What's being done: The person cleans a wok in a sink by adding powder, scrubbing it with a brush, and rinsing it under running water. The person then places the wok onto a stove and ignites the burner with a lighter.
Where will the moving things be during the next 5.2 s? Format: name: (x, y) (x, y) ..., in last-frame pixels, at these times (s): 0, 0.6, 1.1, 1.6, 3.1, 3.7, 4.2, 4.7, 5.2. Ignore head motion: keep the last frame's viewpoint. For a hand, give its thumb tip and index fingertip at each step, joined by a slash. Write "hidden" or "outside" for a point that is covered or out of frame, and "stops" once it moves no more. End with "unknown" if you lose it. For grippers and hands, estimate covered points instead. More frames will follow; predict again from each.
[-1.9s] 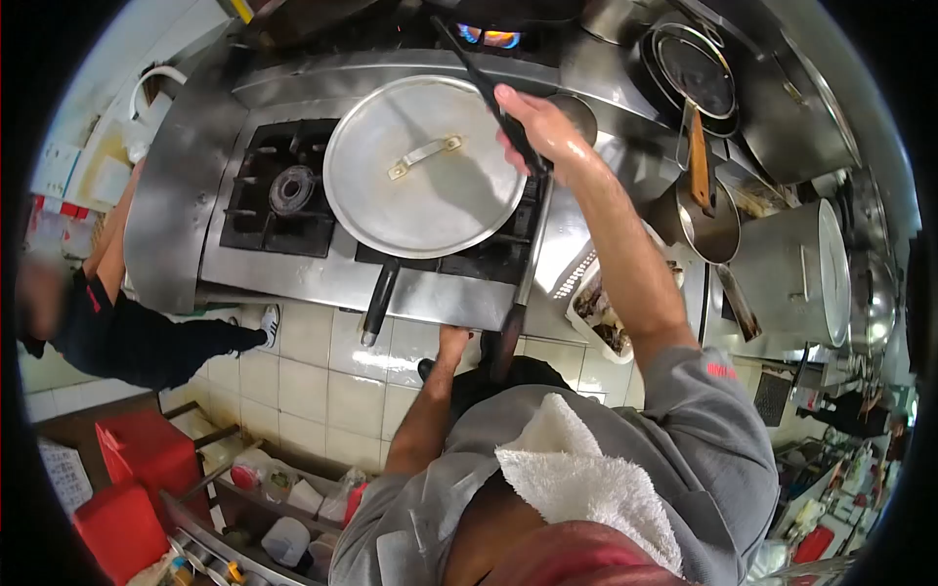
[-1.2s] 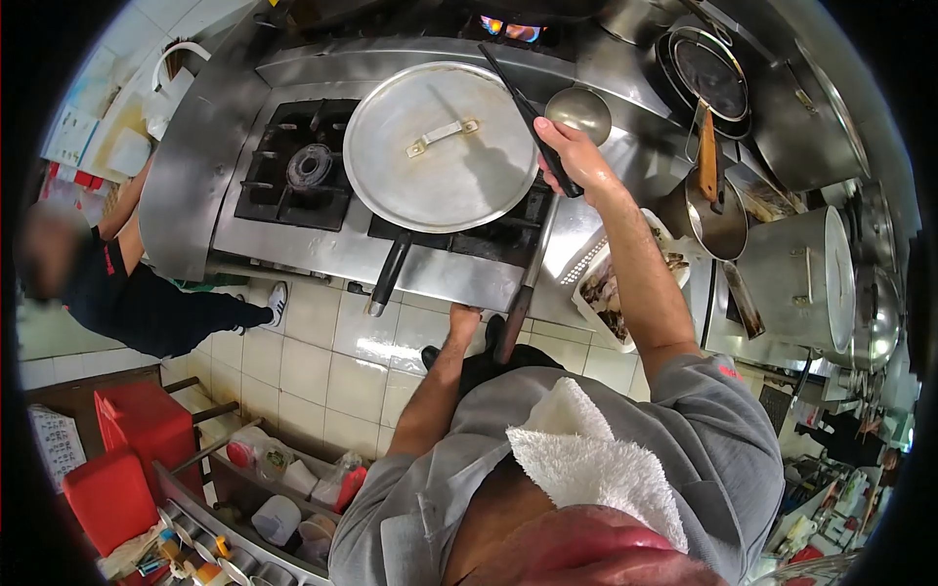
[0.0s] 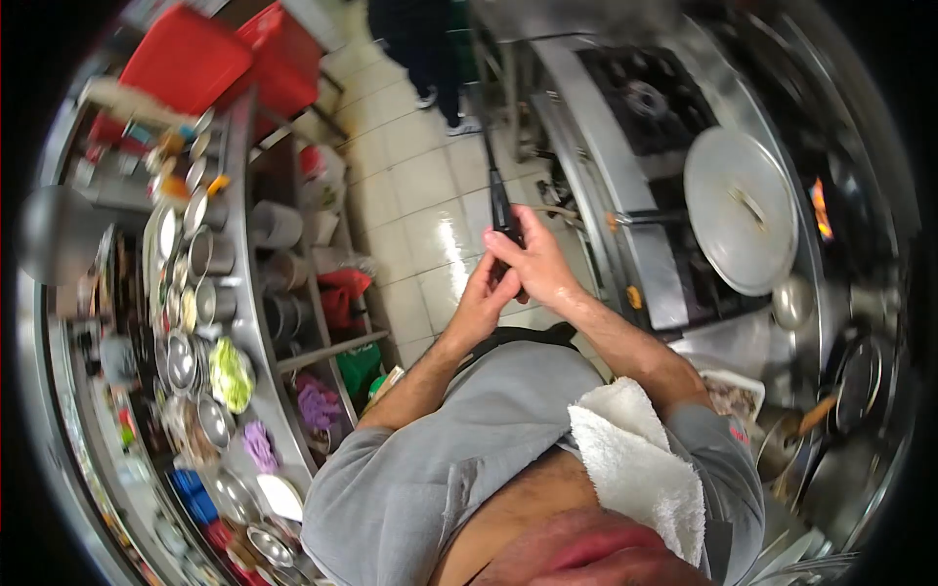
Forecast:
long black lighter: (498, 193) (90, 346) hidden hidden hidden hidden hidden hidden hidden
left hand: (514, 271)/(513, 248) (105, 346)/(112, 345) (106, 350)/(108, 352) (116, 303)/(118, 304) (646, 264)/(645, 246) (628, 265)/(632, 250) (640, 216)/(631, 234) (584, 181)/(580, 192) (455, 229)/(444, 235)
right hand: (489, 235)/(498, 217) (339, 263)/(347, 249) (334, 233)/(340, 231) (381, 233)/(389, 230) (667, 359)/(692, 363) (669, 354)/(695, 357) (660, 349)/(692, 354) (698, 348)/(713, 336) (656, 243)/(648, 238)

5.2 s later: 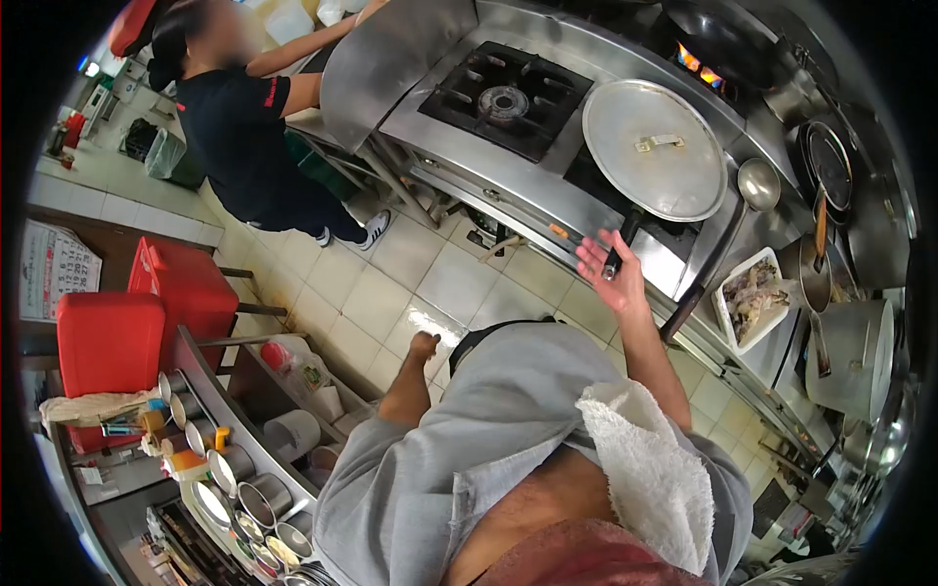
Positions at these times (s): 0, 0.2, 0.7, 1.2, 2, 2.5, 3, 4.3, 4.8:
left hand: (440, 334)/(435, 345) (413, 348)/(412, 358) (395, 355)/(393, 357) (420, 329)/(418, 330) (494, 301)/(488, 298) (559, 328)/(554, 316) (693, 445)/(683, 441) (774, 487)/(773, 481) (797, 502)/(794, 499)
right hand: (617, 234)/(607, 233) (615, 222)/(612, 228) (600, 221)/(603, 229) (726, 328)/(714, 326) (735, 388)/(726, 384) (533, 517)/(526, 515) (607, 540)/(603, 540) (738, 563)/(736, 562) (758, 554)/(755, 554)

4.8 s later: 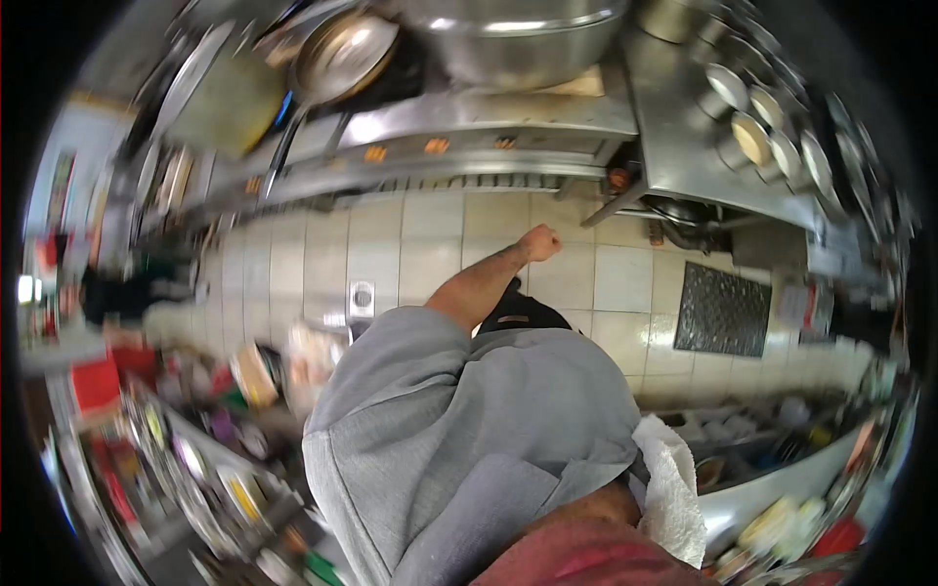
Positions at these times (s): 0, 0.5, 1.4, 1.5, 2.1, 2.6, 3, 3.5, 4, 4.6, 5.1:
left hand: (556, 246)/(551, 246) (512, 402)/(504, 415) (650, 294)/(636, 301) (673, 295)/(660, 300) (749, 283)/(741, 287) (793, 293)/(784, 296) (829, 298)/(822, 295) (833, 307)/(827, 304) (826, 299)/(820, 300) (840, 321)/(837, 318) (863, 370)/(861, 367)
right hand: (621, 389)/(618, 391) (687, 362)/(684, 362) (730, 392)/(725, 392) (740, 391)/(735, 391) (809, 359)/(804, 360) (832, 337)/(830, 339) (838, 334)/(835, 335) (826, 368)/(822, 370) (840, 348)/(837, 349) (860, 366)/(857, 365) (890, 382)/(888, 381)

